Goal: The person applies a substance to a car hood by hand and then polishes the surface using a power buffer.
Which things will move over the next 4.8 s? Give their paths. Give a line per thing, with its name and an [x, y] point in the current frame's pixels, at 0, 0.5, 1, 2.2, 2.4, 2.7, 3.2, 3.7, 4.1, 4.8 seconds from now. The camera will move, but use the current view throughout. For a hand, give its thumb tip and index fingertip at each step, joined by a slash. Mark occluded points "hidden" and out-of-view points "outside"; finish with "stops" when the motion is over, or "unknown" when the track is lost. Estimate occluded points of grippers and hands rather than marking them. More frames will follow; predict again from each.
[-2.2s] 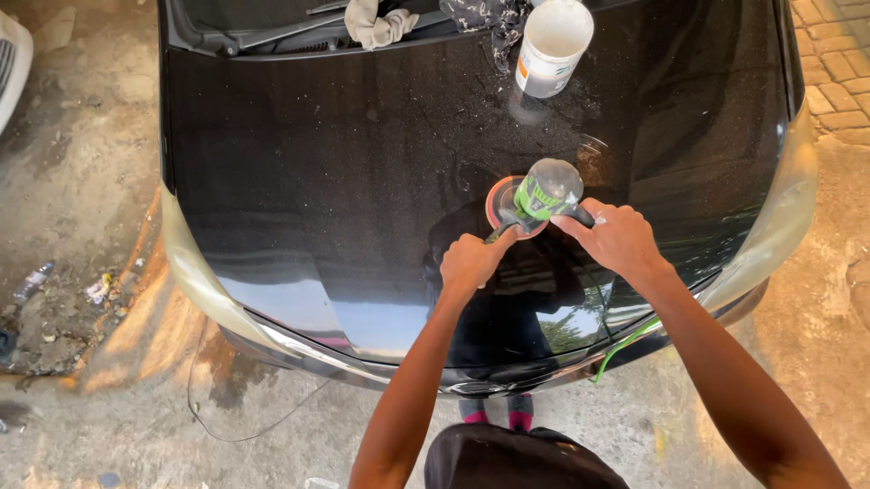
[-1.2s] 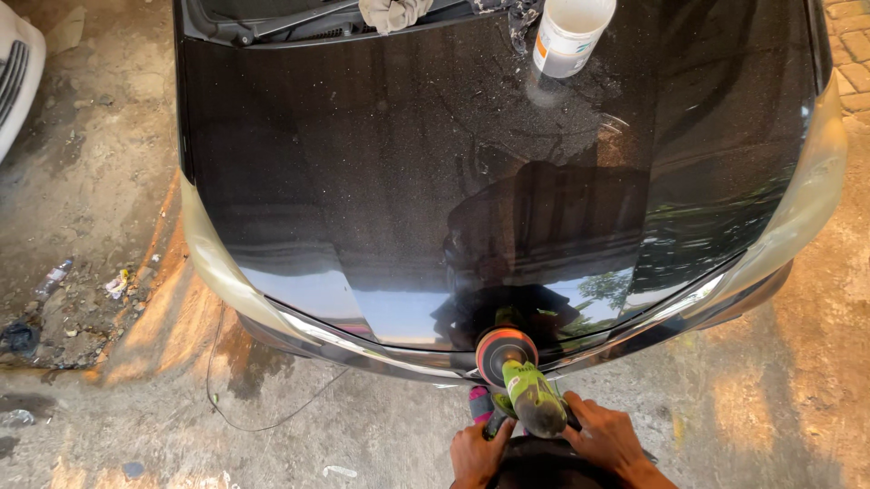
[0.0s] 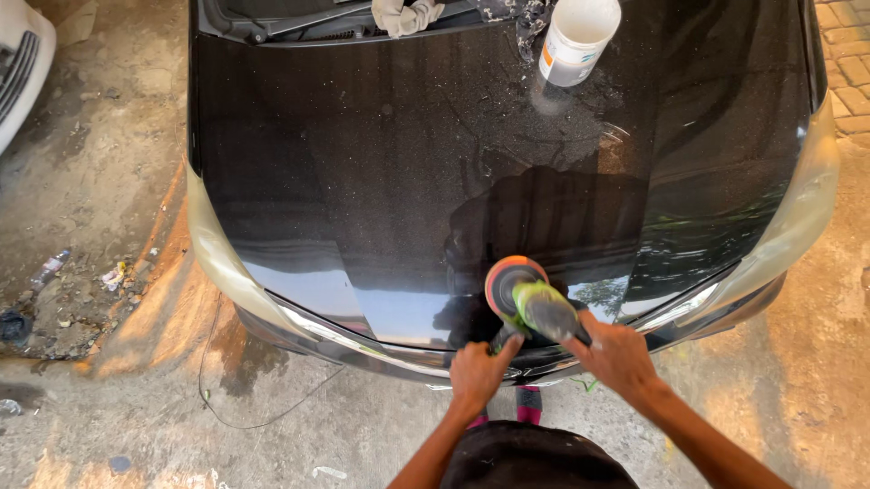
green power buffer with orange pad: [533, 300] [502, 361] [483, 204] [519, 372] [567, 371] [574, 375] [501, 371] [586, 366] [633, 349] [593, 324]
left hand: [522, 340]/[492, 363] [494, 399]/[476, 424] [469, 245]/[449, 282] [502, 408]/[473, 423] [542, 401]/[507, 406] [546, 404]/[507, 406] [483, 404]/[454, 416] [566, 394]/[526, 402] [610, 374]/[565, 379] [577, 353]/[542, 373]
right hand: [560, 340]/[579, 326] [535, 397]/[549, 379] [500, 230]/[531, 225] [552, 412]/[554, 392] [580, 425]/[591, 411] [587, 418]/[592, 408] [518, 420]/[528, 368] [596, 408]/[606, 386] [634, 389]/[639, 378] [609, 358]/[624, 335]

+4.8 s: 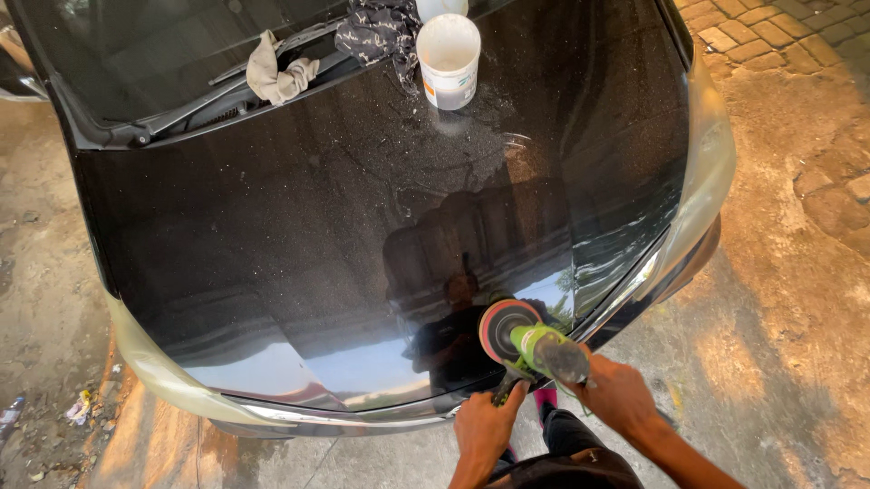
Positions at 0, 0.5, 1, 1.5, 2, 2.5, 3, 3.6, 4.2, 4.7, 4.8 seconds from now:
green power buffer with orange pad: [536, 345] [563, 216] [555, 221] [537, 187] [562, 186] [588, 205] [604, 239] [611, 210] [595, 344] [494, 397] [474, 410]
left hand: [525, 383]/[502, 409] [563, 253]/[537, 290] [560, 254]/[538, 294] [538, 226]/[523, 275] [562, 226]/[537, 268] [592, 237]/[560, 274] [606, 274]/[572, 308] [608, 244]/[565, 273] [580, 384]/[545, 399] [484, 441]/[463, 456] [466, 450]/[448, 464]
right hand: [560, 375]/[569, 345] [585, 239]/[596, 200] [581, 243]/[591, 208] [557, 212]/[570, 182] [582, 212]/[601, 191] [612, 230]/[631, 219] [626, 268]/[645, 268] [628, 239]/[649, 242] [611, 378]/[625, 372] [522, 435]/[528, 412] [504, 441]/[507, 414]

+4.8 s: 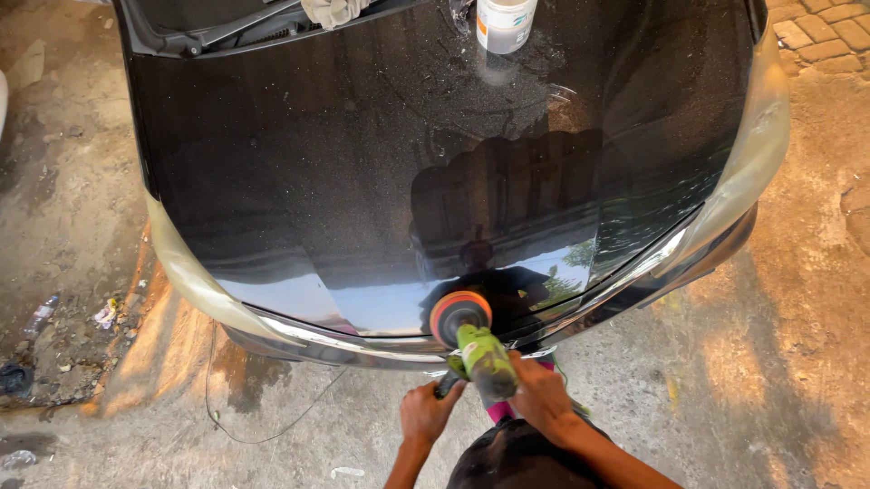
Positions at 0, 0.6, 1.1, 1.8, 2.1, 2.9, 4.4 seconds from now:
green power buffer with orange pad: [477, 349] [558, 338] [487, 355] [503, 338] [479, 327] [600, 167] [487, 167]
left hand: [463, 384]/[444, 396] [535, 373]/[503, 382] [472, 394]/[447, 406] [484, 379]/[457, 395] [468, 366]/[448, 387] [592, 198]/[551, 232] [489, 202]/[481, 253]
right hand: [502, 381]/[509, 356] [572, 375]/[582, 360] [511, 396]/[520, 368] [522, 376]/[532, 356] [507, 364]/[518, 344] [618, 193]/[640, 186] [512, 186]/[528, 166]

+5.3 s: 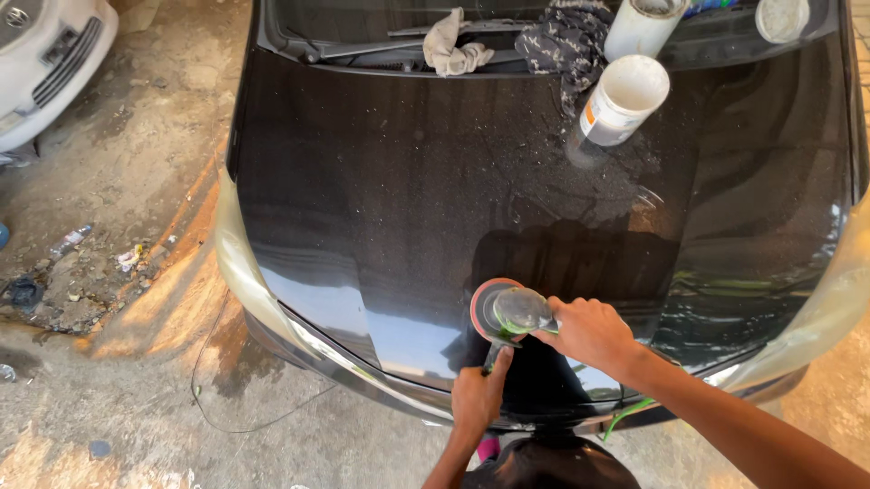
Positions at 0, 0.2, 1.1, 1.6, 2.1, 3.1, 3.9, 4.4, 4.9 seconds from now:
green power buffer with orange pad: [510, 312] [508, 273] [560, 277] [650, 260] [706, 273] [668, 350] [579, 426] [504, 431] [538, 422]
left hand: [510, 339]/[496, 381] [503, 309]/[487, 352] [553, 309]/[520, 345] [637, 292]/[594, 328] [694, 304]/[638, 322] [653, 384]/[605, 397] [546, 455]/[512, 448] [474, 462]/[442, 460] [509, 458]/[483, 468]
right hand: [533, 326]/[557, 309] [528, 293]/[551, 276] [578, 301]/[608, 291] [662, 293]/[690, 291] [715, 308]/[743, 322] [683, 393]/[700, 391] [577, 470]/[588, 470] [513, 482]/[529, 452] [555, 465]/[563, 438]

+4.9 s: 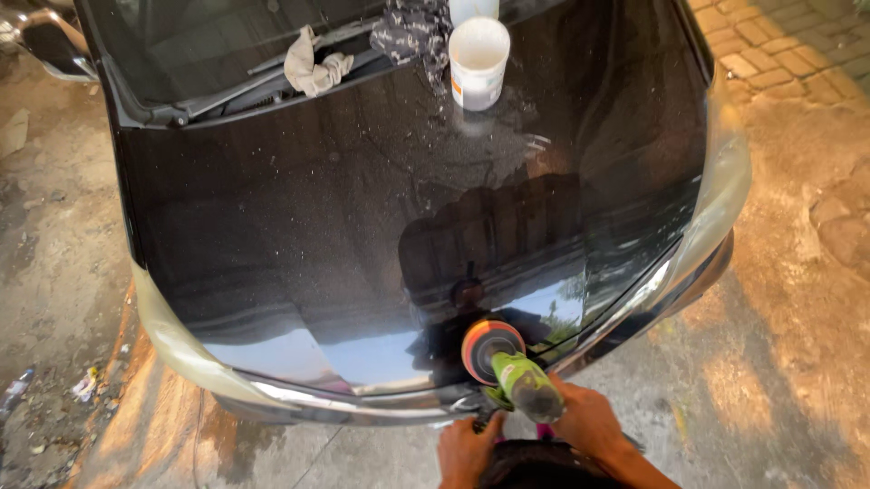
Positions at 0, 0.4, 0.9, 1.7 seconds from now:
green power buffer with orange pad: [514, 374] [514, 270] [491, 374] [453, 344]
left hand: [500, 417]/[484, 437] [514, 313]/[501, 353] [499, 413]/[491, 447] [460, 383]/[469, 419]
right hand: [540, 405]/[539, 378] [567, 292]/[561, 275] [542, 378]/[534, 368] [502, 342]/[493, 332]

